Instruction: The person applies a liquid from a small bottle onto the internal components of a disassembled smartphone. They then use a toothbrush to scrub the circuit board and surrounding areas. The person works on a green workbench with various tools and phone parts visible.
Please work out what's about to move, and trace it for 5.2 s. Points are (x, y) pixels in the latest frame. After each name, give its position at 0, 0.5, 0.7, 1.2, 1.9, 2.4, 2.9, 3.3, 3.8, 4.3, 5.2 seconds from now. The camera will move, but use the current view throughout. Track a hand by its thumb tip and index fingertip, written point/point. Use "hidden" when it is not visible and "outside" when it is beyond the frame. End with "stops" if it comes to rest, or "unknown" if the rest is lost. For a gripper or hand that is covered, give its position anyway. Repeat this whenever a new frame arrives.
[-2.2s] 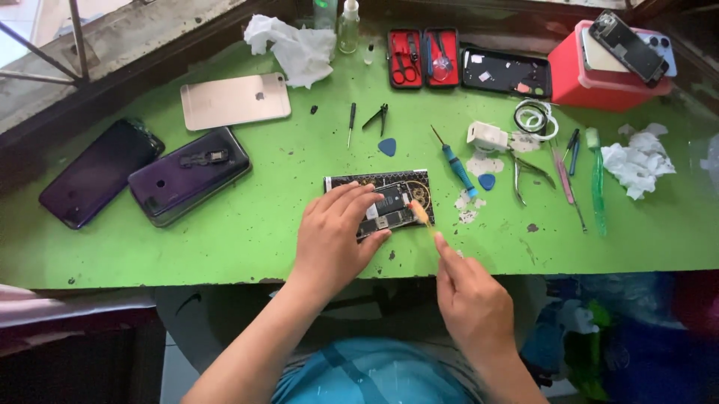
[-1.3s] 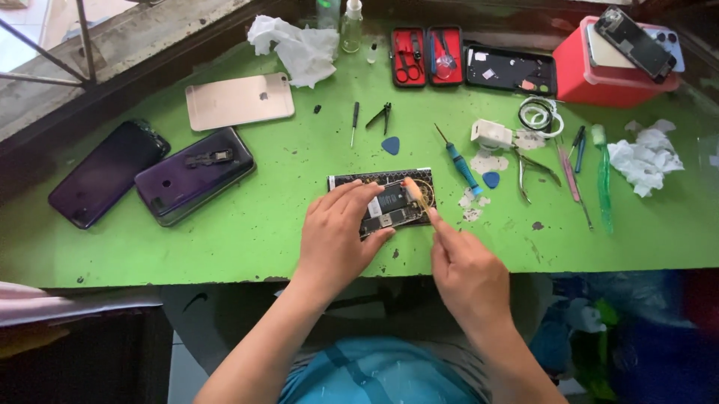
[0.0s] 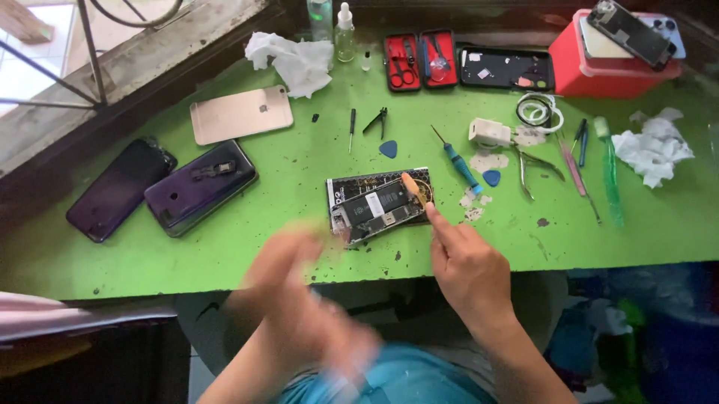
orange and yellow toothbrush: (424, 202) (423, 203) (427, 207) (426, 203) (430, 224) (427, 229) (427, 230) (432, 226) (428, 228) (425, 227) (434, 223)
left hand: (353, 373)/(306, 249) (390, 231)/(368, 177) stops
right hand: (436, 237)/(432, 205) (436, 235)/(429, 215) (440, 235)/(433, 218) (442, 225)/(434, 210) (446, 257)/(438, 227) (443, 266)/(437, 240) (444, 265)/(437, 241) (445, 257)/(437, 233) (441, 263)/(434, 236) (441, 260)/(431, 232) (447, 254)/(443, 232)

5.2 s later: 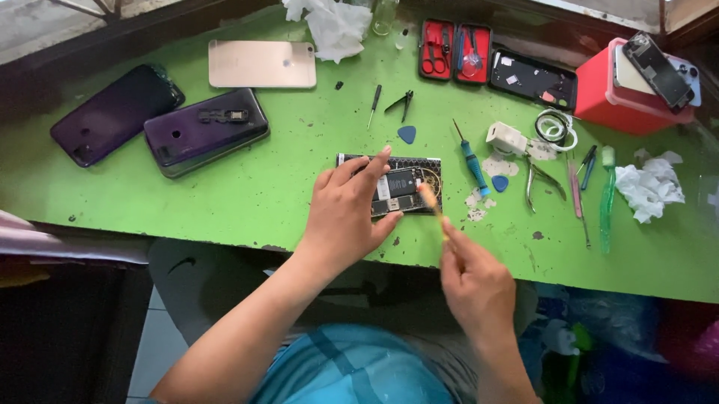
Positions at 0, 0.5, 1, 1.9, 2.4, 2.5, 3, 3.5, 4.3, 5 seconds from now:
orange and yellow toothbrush: (440, 217) (436, 218) (447, 218) (438, 219) (433, 206) (438, 215) (435, 201) (432, 190) (443, 201) (445, 220)
right hand: (447, 249)/(447, 227) (443, 252)/(442, 226) (455, 252)/(456, 228) (448, 253)/(445, 226) (441, 241)/(439, 210) (448, 252)/(443, 222) (444, 236)/(440, 205) (439, 220)/(434, 197) (452, 234)/(446, 212) (448, 258)/(449, 229)

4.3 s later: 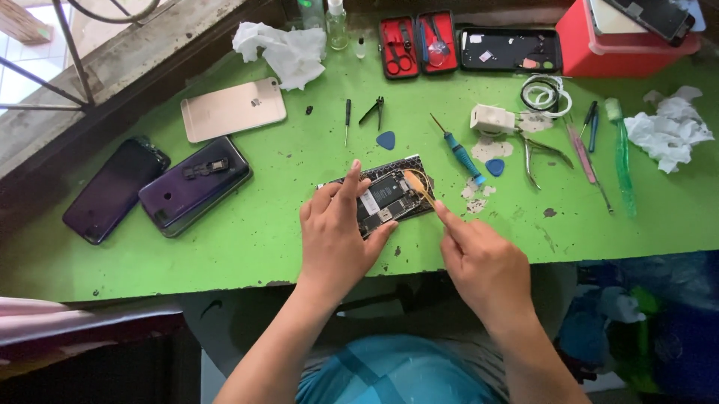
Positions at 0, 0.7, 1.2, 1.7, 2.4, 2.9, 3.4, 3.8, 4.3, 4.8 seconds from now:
orange and yellow toothbrush: (431, 202) (439, 220) (437, 212) (428, 215) (404, 227) (410, 225) (406, 231) (394, 229) (396, 234) (387, 233)
left hand: (394, 225)/(354, 165) (393, 225)/(356, 165) (376, 241)/(342, 172) (374, 240)/(336, 181) (372, 239)/(341, 187) (356, 242)/(347, 230) (353, 238)/(360, 240) stops
right hand: (448, 234)/(437, 212) (451, 258)/(446, 228) (449, 247)/(444, 216) (444, 248)/(435, 222) (418, 260)/(410, 232) (425, 259)/(417, 227) (422, 264)/(413, 237) (417, 256)/(402, 231) (420, 261)/(405, 236) (414, 257)/(395, 235)

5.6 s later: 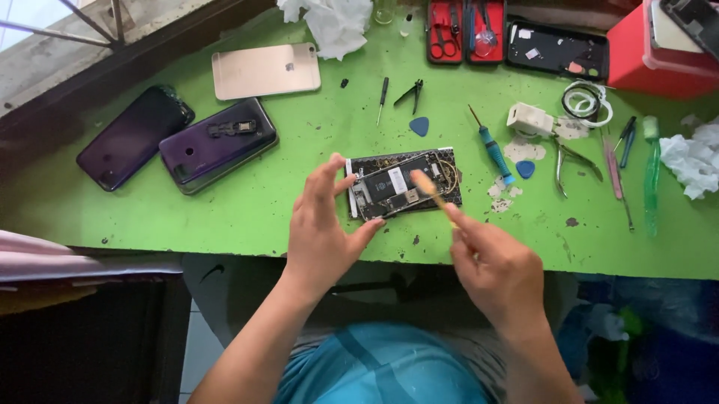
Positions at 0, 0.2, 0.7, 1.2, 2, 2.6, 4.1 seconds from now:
orange and yellow toothbrush: (442, 202) (395, 200) (394, 199) (435, 177) (418, 191) (458, 177) (465, 206)
left hand: (382, 221)/(338, 159) (382, 222)/(310, 149) (380, 221)/(310, 144) (381, 221)/(316, 145) (383, 222)/(325, 144) (381, 221)/(327, 145) (382, 222)/(330, 154)
right hand: (461, 235)/(448, 213) (410, 215)/(401, 202) (409, 211)/(406, 209) (444, 198)/(444, 191) (429, 217)/(423, 200) (465, 202)/(462, 189) (471, 239)/(470, 213)

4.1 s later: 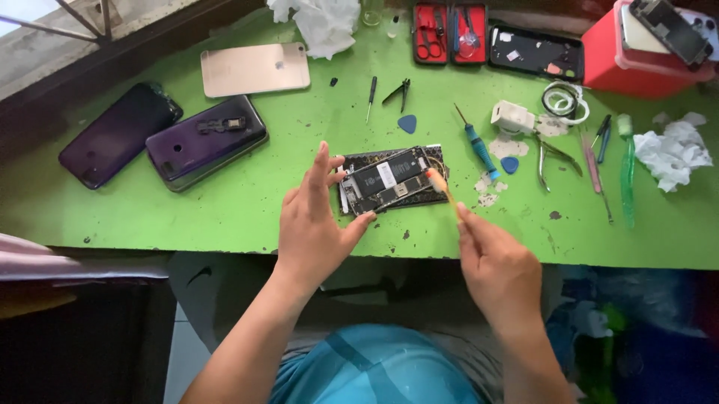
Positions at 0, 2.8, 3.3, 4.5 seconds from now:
left hand: (373, 217)/(320, 148) (288, 301)/(290, 271) (384, 216)/(363, 153) (382, 216)/(355, 148)

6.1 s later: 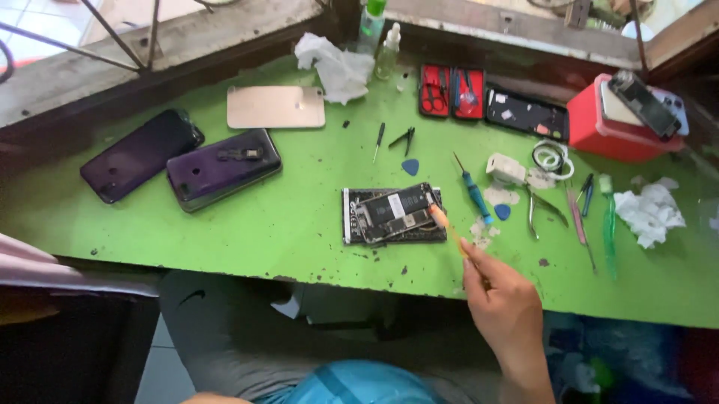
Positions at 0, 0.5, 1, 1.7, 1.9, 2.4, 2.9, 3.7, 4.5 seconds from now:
orange and yellow toothbrush: (454, 236) (460, 234) (461, 229) (451, 232) (453, 234) (453, 231) (424, 244) (444, 241) (450, 212)
right hand: (471, 266)/(468, 241) (472, 265)/(471, 238) (470, 265)/(470, 242) (461, 268)/(459, 243) (462, 267)/(459, 242) (461, 263)/(460, 242) (433, 275)/(429, 250) (458, 268)/(456, 245) (454, 233)/(452, 220)

